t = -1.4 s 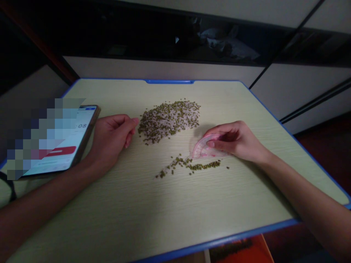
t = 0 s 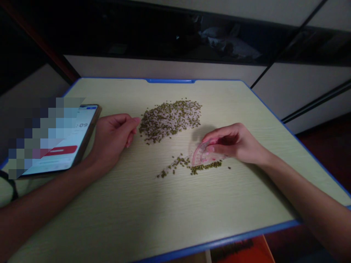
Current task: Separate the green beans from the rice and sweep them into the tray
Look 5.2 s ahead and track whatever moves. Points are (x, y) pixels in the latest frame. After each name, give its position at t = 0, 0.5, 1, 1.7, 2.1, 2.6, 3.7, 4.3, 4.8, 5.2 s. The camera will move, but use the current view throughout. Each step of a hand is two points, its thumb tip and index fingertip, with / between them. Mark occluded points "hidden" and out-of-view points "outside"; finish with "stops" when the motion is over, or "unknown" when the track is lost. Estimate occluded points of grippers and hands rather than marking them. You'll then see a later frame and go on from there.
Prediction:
clear pink plastic protractor: (206, 155) (204, 158) (200, 169) (204, 159) (204, 156) (203, 156) (206, 151) (206, 151) (203, 147) (202, 148)
small batch of green mung beans: (206, 167) (205, 168) (205, 177) (208, 179) stops
right hand: (206, 151)/(201, 148) (203, 154)/(197, 150) (199, 163)/(191, 160) (205, 155)/(199, 152) (205, 154)/(200, 150) (204, 153)/(199, 150) (205, 150)/(201, 146) (206, 148)/(203, 144) (203, 145)/(199, 142) (203, 147)/(199, 144)

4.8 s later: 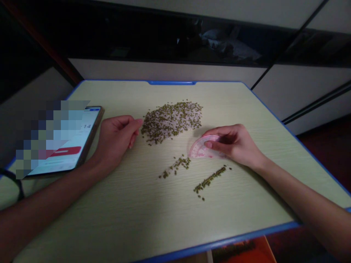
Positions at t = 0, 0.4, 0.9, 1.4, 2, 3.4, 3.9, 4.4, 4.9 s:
clear pink plastic protractor: (205, 148) (203, 149) (200, 151) (202, 154) (201, 155) (200, 152) (201, 149) (198, 147) (198, 146)
right hand: (204, 146)/(201, 143) (204, 148)/(201, 145) (202, 149)/(198, 145) (203, 151)/(198, 146) (201, 152)/(197, 148) (200, 151)/(197, 147) (201, 148)/(198, 144) (199, 144)/(195, 140) (198, 144)/(194, 140)

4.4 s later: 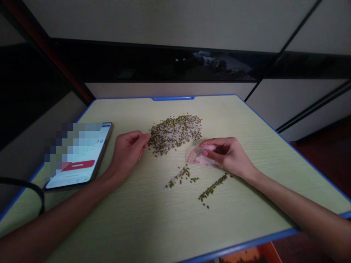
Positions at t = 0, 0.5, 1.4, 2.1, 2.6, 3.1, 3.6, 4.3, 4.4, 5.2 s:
clear pink plastic protractor: (201, 156) (200, 156) (201, 159) (199, 160) (196, 165) (193, 172) (197, 186) (203, 194) (201, 189) (212, 163)
small batch of green mung beans: (212, 188) (212, 188) (212, 188) (212, 188) (212, 188) (212, 188) (207, 194) (211, 202) (213, 197) (213, 197)
right hand: (201, 154)/(197, 150) (201, 154)/(196, 150) (202, 158)/(198, 154) (200, 160)/(196, 156) (198, 163)/(194, 159) (194, 168)/(189, 166) (196, 181)/(189, 180) (202, 188)/(198, 189) (200, 185)/(196, 184) (210, 161)/(206, 159)

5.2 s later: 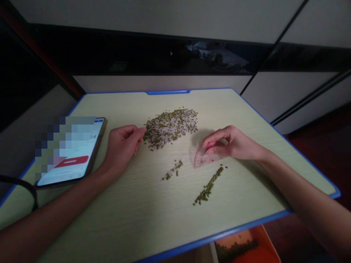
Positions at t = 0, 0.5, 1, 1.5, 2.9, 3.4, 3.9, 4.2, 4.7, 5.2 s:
clear pink plastic protractor: (207, 156) (212, 160) (231, 149) (242, 157) (227, 150) (232, 151) (233, 152) (224, 151) (218, 158) (214, 173)
right hand: (205, 153)/(202, 152) (209, 160)/(209, 156) (228, 149)/(231, 143) (238, 157)/(239, 153) (225, 149)/(222, 145) (229, 150)/(226, 147) (230, 149)/(226, 147) (221, 150)/(217, 147) (215, 156)/(216, 152) (212, 174)/(221, 167)

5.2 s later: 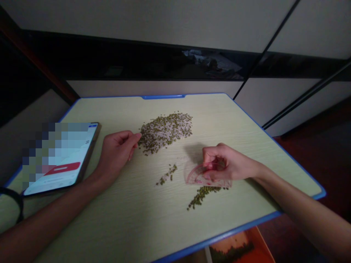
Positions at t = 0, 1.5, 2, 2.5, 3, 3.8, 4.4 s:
clear pink plastic protractor: (207, 178) (223, 209) (236, 204) (218, 151) (222, 174) (205, 156) (200, 162)
small batch of green mung beans: (202, 194) (211, 195) (224, 191) (225, 193) (225, 193) (226, 199) (226, 199)
right hand: (205, 178)/(214, 171) (229, 198)/(230, 228) (242, 199)/(243, 221) (218, 152)/(211, 149) (220, 172)/(210, 169) (204, 156)/(200, 149) (197, 161)/(195, 156)

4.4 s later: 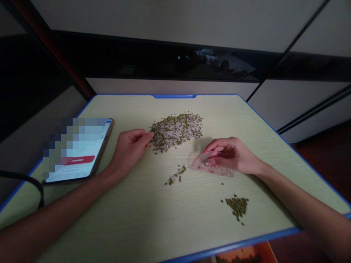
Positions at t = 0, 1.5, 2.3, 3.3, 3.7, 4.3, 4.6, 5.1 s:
clear pink plastic protractor: (211, 164) (206, 163) (203, 165) (200, 169) (202, 180) (202, 170) (207, 167) (205, 165)
right hand: (208, 163)/(206, 158) (202, 161)/(198, 157) (204, 162)/(197, 161) (205, 165)/(194, 165) (206, 176)/(195, 178) (205, 167)/(196, 167) (204, 165)/(196, 163) (202, 163)/(195, 160)

